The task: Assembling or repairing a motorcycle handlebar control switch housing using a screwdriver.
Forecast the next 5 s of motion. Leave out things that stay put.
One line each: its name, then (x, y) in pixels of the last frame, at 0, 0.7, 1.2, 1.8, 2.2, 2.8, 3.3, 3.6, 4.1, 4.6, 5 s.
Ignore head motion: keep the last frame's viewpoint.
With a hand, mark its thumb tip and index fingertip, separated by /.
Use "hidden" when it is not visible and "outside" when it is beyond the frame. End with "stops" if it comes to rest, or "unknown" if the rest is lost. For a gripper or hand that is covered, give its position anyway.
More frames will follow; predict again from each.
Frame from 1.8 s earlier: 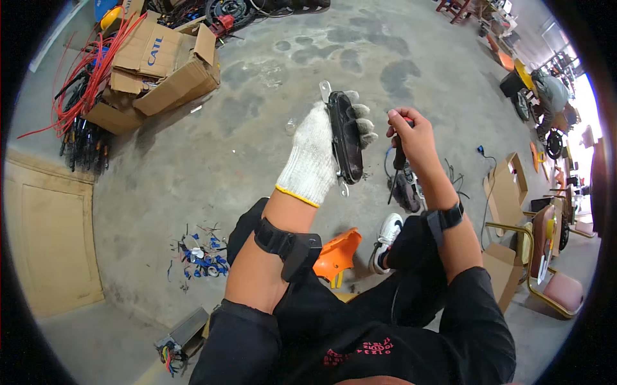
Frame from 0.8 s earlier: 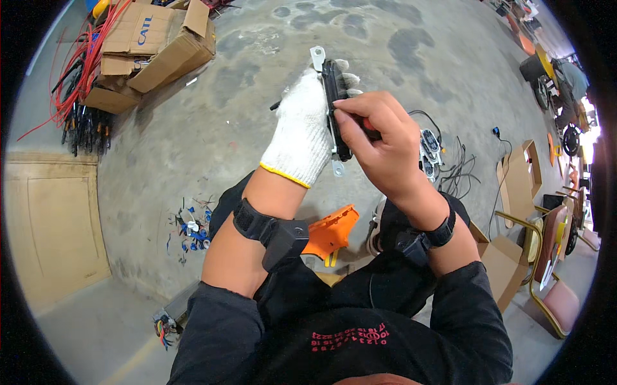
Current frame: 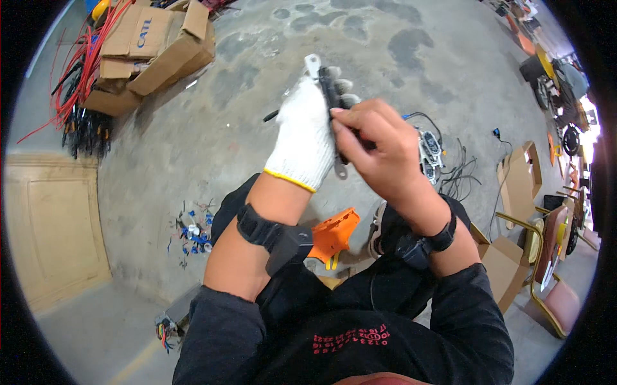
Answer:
black oval housing with metal bracket: (331, 111) (311, 106) (306, 104) (307, 107) (308, 106) (323, 120) (325, 126) (324, 124) (324, 120) (321, 122) (326, 125)
left hand: (310, 70)/(330, 79) (296, 73)/(316, 76) (293, 71)/(311, 71) (293, 72)/(310, 74) (291, 72)/(309, 73) (303, 72)/(330, 80) (312, 82)/(336, 88) (315, 83)/(336, 91) (307, 77)/(334, 88) (305, 78)/(330, 86) (308, 78)/(337, 87)
right hand: (339, 129)/(342, 120) (329, 139)/(327, 128) (324, 140)/(319, 122) (322, 144)/(319, 126) (324, 142)/(325, 128) (336, 130)/(336, 120) (336, 140)/(341, 134) (333, 141)/(340, 132) (338, 131)/(338, 116) (338, 130)/(339, 117) (342, 141)/(339, 123)

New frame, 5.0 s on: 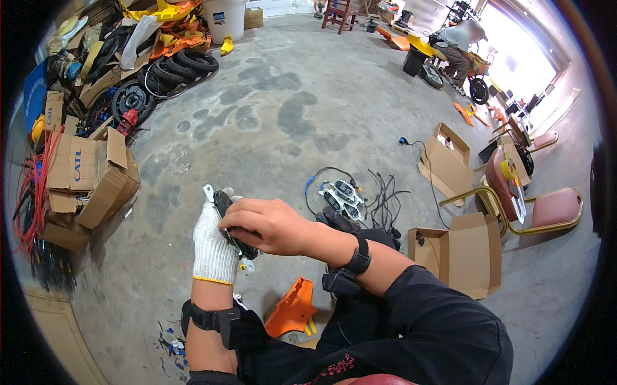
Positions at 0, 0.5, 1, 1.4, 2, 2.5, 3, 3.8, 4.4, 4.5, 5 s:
black oval housing with metal bracket: (231, 224) (233, 226) (230, 226) (232, 226) (231, 227) (232, 228) (229, 228) (234, 211) (242, 213) (241, 216) (221, 217)
screwdriver with black and red handle: hidden hidden hidden hidden hidden hidden hidden (255, 196) (267, 196) (275, 196) (330, 286)
left hand: (206, 193)/(228, 192) (207, 194)/(227, 195) (207, 193)/(225, 194) (213, 194)/(229, 194) (211, 194)/(228, 195) (207, 194)/(228, 196) (208, 195)/(226, 195) (210, 181)/(232, 182) (228, 185)/(238, 185) (229, 189)/(234, 192) (208, 195)/(213, 205)
right hand: (236, 235)/(225, 225) (236, 233)/(228, 225) (233, 230)/(226, 223) (235, 234)/(226, 227) (233, 232)/(228, 225) (236, 233)/(229, 226) (234, 236)/(230, 228) (234, 199)/(230, 189) (242, 199)/(240, 190) (249, 194)/(252, 190) (257, 370)/(263, 364)

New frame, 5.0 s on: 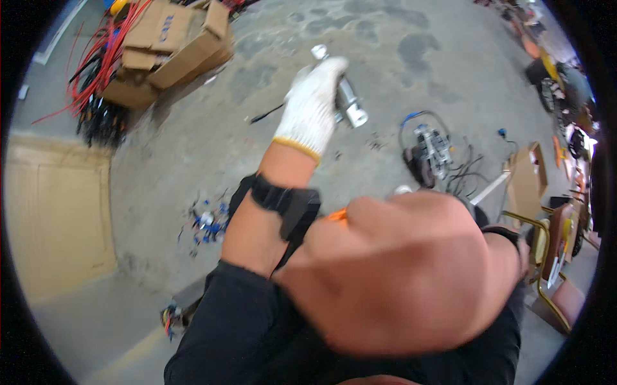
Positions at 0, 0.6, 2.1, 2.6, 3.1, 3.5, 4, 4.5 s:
black oval housing with metal bracket: (344, 90) (321, 88) (353, 76) (366, 77) (380, 82) (381, 90) (375, 90) (375, 91)
screwdriver with black and red handle: (487, 191) hidden (432, 70) (446, 76) (437, 81) (444, 84) (441, 83) (439, 85)
left hand: (341, 62)/(339, 75) (308, 58)/(309, 64) (347, 38)/(360, 55) (360, 43)/(372, 59) (368, 38)/(385, 52) (372, 45)/(391, 62) (372, 44)/(384, 63) (374, 44)/(379, 65)
right hand: (335, 270)/(354, 264) (194, 330)/(201, 314) (465, 59)/(461, 61) (476, 67)/(470, 71) (469, 70)/(464, 73) (482, 75)/(477, 76) (478, 73)/(473, 74) (477, 73)/(472, 74)

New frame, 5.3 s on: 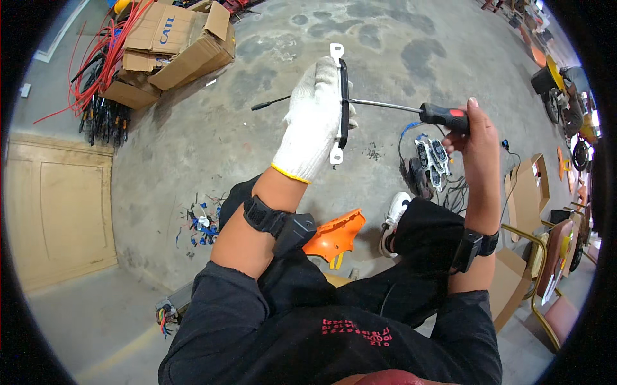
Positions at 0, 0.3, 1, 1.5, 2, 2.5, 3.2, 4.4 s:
black oval housing with metal bracket: (342, 104) (343, 106) (349, 114) (341, 114) (339, 114) (333, 112) (320, 108) (337, 111)
screwdriver with black and red handle: (424, 113) (426, 110) (425, 117) (419, 118) (417, 116) (411, 113) (411, 107) (419, 113)
left hand: (324, 65)/(339, 80) (329, 65)/(343, 82) (335, 74)/(348, 87) (325, 74)/(340, 90) (323, 73)/(341, 90) (316, 70)/(333, 87) (300, 66)/(322, 75) (318, 71)/(337, 84)
right hand: (470, 106)/(452, 113) (484, 107)/(466, 87) (473, 100)/(454, 110) (466, 101)/(448, 115) (466, 97)/(448, 114) (462, 101)/(443, 114) (466, 109)/(460, 85) (466, 104)/(452, 113)

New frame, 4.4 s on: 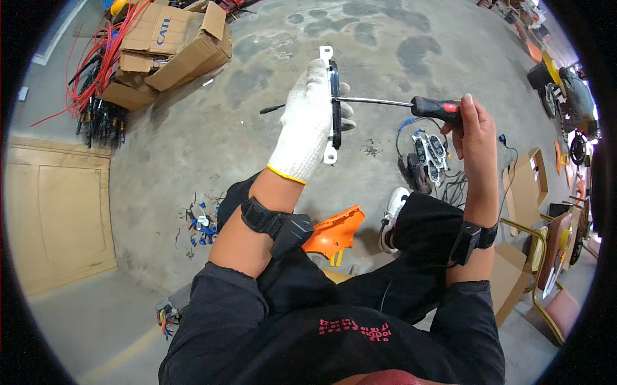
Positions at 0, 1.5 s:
right hand: (462, 96)/(448, 106) (473, 96)/(462, 91)

